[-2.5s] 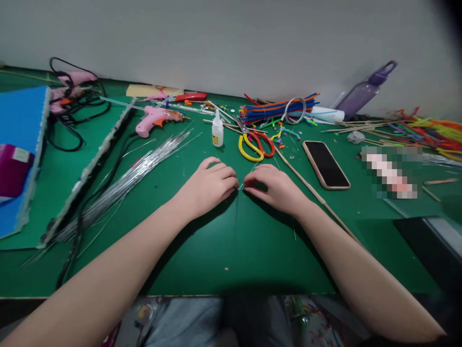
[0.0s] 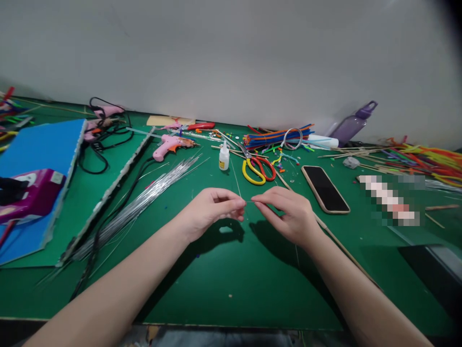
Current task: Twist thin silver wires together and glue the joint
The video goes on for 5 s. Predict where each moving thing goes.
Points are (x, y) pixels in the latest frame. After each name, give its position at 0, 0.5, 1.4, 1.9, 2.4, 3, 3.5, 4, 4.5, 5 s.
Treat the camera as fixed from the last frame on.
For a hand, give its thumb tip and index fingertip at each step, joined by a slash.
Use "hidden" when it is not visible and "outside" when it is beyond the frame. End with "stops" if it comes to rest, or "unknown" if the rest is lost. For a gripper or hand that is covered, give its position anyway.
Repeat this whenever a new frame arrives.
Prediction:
thin silver wires twisted together: (243, 200) (243, 202) (251, 205) (252, 207) (254, 209) (254, 212) (241, 191) (241, 194) (242, 196) (249, 196)
left hand: (247, 203)/(244, 206) (246, 203)/(243, 206) (254, 207)/(252, 213) (255, 210)/(253, 216) (254, 211)/(253, 215) (256, 215)/(254, 221) (243, 194)/(242, 198) (244, 194)/(242, 200) (246, 197)/(244, 203) (254, 205)/(257, 202)
right hand: (259, 206)/(251, 203) (260, 207)/(253, 203) (264, 205)/(262, 203) (260, 206)/(263, 207) (259, 209)/(262, 211) (257, 210)/(259, 212) (262, 215)/(258, 206) (252, 215)/(246, 214) (262, 210)/(256, 204) (253, 206)/(246, 200)

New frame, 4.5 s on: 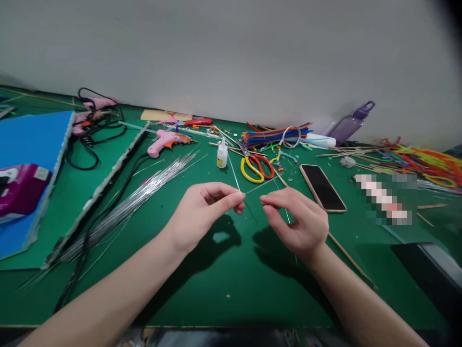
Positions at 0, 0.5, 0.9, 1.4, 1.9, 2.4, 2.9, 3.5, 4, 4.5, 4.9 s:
thin silver wires twisted together: (243, 195) (249, 195) (250, 198) (254, 201) (256, 201) (257, 200) (258, 203) (258, 203) (256, 200) (262, 203) (261, 207)
left hand: (246, 196)/(245, 202) (254, 205)/(257, 201) (254, 207)/(252, 209) (253, 209)/(252, 211) (255, 208)/(249, 212) (254, 210)/(249, 211) (255, 211)/(248, 214) (258, 217)/(253, 222) (254, 210)/(249, 216) (259, 216)/(249, 220) (258, 221)/(246, 219)
right hand: (263, 209)/(257, 204) (253, 205)/(246, 199) (253, 207)/(250, 202) (256, 202)/(256, 208) (259, 202)/(257, 211) (262, 198)/(258, 211) (260, 207)/(260, 216) (263, 207)/(264, 221) (260, 201)/(256, 208) (266, 203)/(267, 217) (268, 208)/(269, 224)

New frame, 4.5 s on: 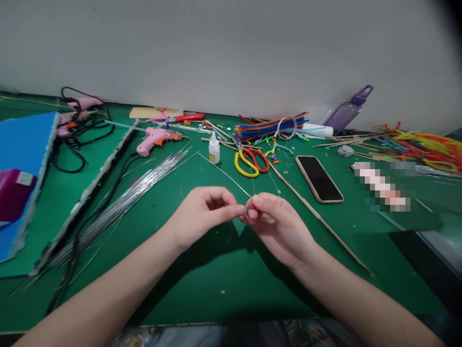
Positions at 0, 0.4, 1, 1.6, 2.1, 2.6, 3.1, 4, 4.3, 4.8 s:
thin silver wires twisted together: (250, 198) (249, 202) (253, 197) (255, 192) (257, 190) (254, 189) (243, 195) (232, 195) (236, 202) (239, 206)
left hand: (248, 211)/(238, 216) (247, 217)/(235, 215) (246, 208)/(234, 215) (245, 204)/(237, 214) (250, 204)/(239, 216) (245, 196)/(249, 198) (241, 192)/(242, 199) (231, 184)/(231, 197) (234, 189)/(234, 202) (234, 190)/(238, 206)
right hand: (253, 197)/(255, 213) (254, 203)/(256, 220) (255, 197)/(253, 212) (257, 193)/(258, 201) (259, 190)/(259, 197) (255, 191)/(254, 196) (247, 199)/(245, 202) (252, 193)/(243, 190) (245, 203)/(239, 182) (248, 208)/(243, 204)

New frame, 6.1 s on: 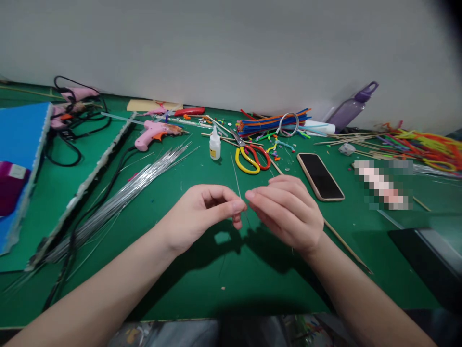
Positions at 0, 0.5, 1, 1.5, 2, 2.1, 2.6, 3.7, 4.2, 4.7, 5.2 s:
thin silver wires twisted together: (242, 202) (239, 197) (238, 194) (238, 195) (245, 196) (245, 195) (239, 187) (236, 205) (234, 206) (236, 204) (239, 199)
left hand: (246, 203)/(241, 215) (242, 197)/(240, 206) (241, 195)/(238, 203) (242, 194)/(238, 205) (246, 205)/(244, 203) (247, 204)/(244, 202) (238, 195)/(239, 193) (232, 208)/(233, 208) (230, 209)/(233, 210) (229, 210)/(236, 206) (236, 201)/(239, 202)
right hand: (256, 210)/(250, 200) (247, 213)/(242, 205) (246, 208)/(240, 204) (251, 200)/(246, 190) (254, 197)/(247, 188) (255, 196)/(248, 185) (263, 188)/(265, 189) (248, 195)/(246, 190) (238, 215)/(234, 211) (244, 198)/(240, 198) (272, 171)/(266, 172)

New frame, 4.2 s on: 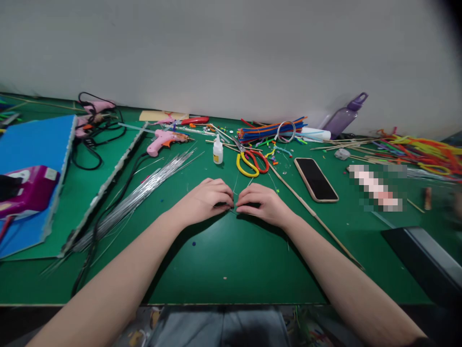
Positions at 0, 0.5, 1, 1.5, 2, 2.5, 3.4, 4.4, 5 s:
thin silver wires twisted together: (235, 204) (236, 203) (239, 198) (226, 170) (222, 198) (223, 186) (237, 192) (241, 192) (236, 194)
left hand: (231, 207)/(234, 209) (230, 208)/(237, 205) (237, 200)/(239, 201) (228, 164)/(231, 168) (229, 182)/(228, 185) (223, 182)/(224, 191) (235, 200)/(235, 206) (237, 203)/(239, 194) (228, 189)/(230, 196)
right hand: (238, 212)/(235, 209) (244, 197)/(240, 198) (268, 174)/(263, 174) (309, 156)/(301, 158) (292, 162)/(284, 164) (267, 178)/(261, 178) (243, 210)/(242, 209) (246, 194)/(240, 189) (247, 193)/(240, 192)

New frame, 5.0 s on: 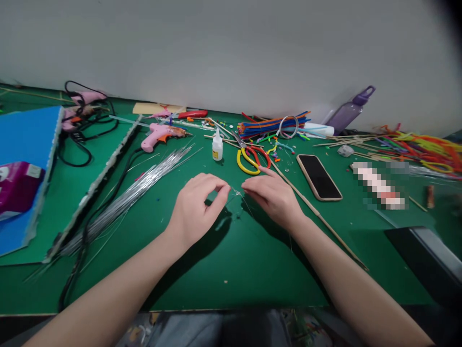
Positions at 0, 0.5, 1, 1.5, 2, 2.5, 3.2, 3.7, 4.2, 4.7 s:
thin silver wires twisted together: (238, 193) (237, 195) (239, 195) (238, 192) (235, 190) (236, 190) (236, 192) (241, 194) (245, 189) (249, 194)
left hand: (230, 189)/(231, 196) (238, 193)/(235, 204) (240, 193)/(239, 204) (240, 199)/(240, 201) (236, 196)/(235, 207) (221, 187)/(221, 182) (229, 188)/(232, 187) (231, 193)/(238, 190) (233, 196)/(239, 194) (242, 194)/(245, 202)
right hand: (250, 192)/(241, 190) (246, 196)/(240, 193) (244, 201)/(239, 198) (249, 196)/(243, 194) (254, 193)/(249, 182) (251, 195)/(251, 198) (241, 200)/(240, 193) (249, 202)/(247, 198) (258, 196)/(253, 193) (258, 197)/(254, 196)

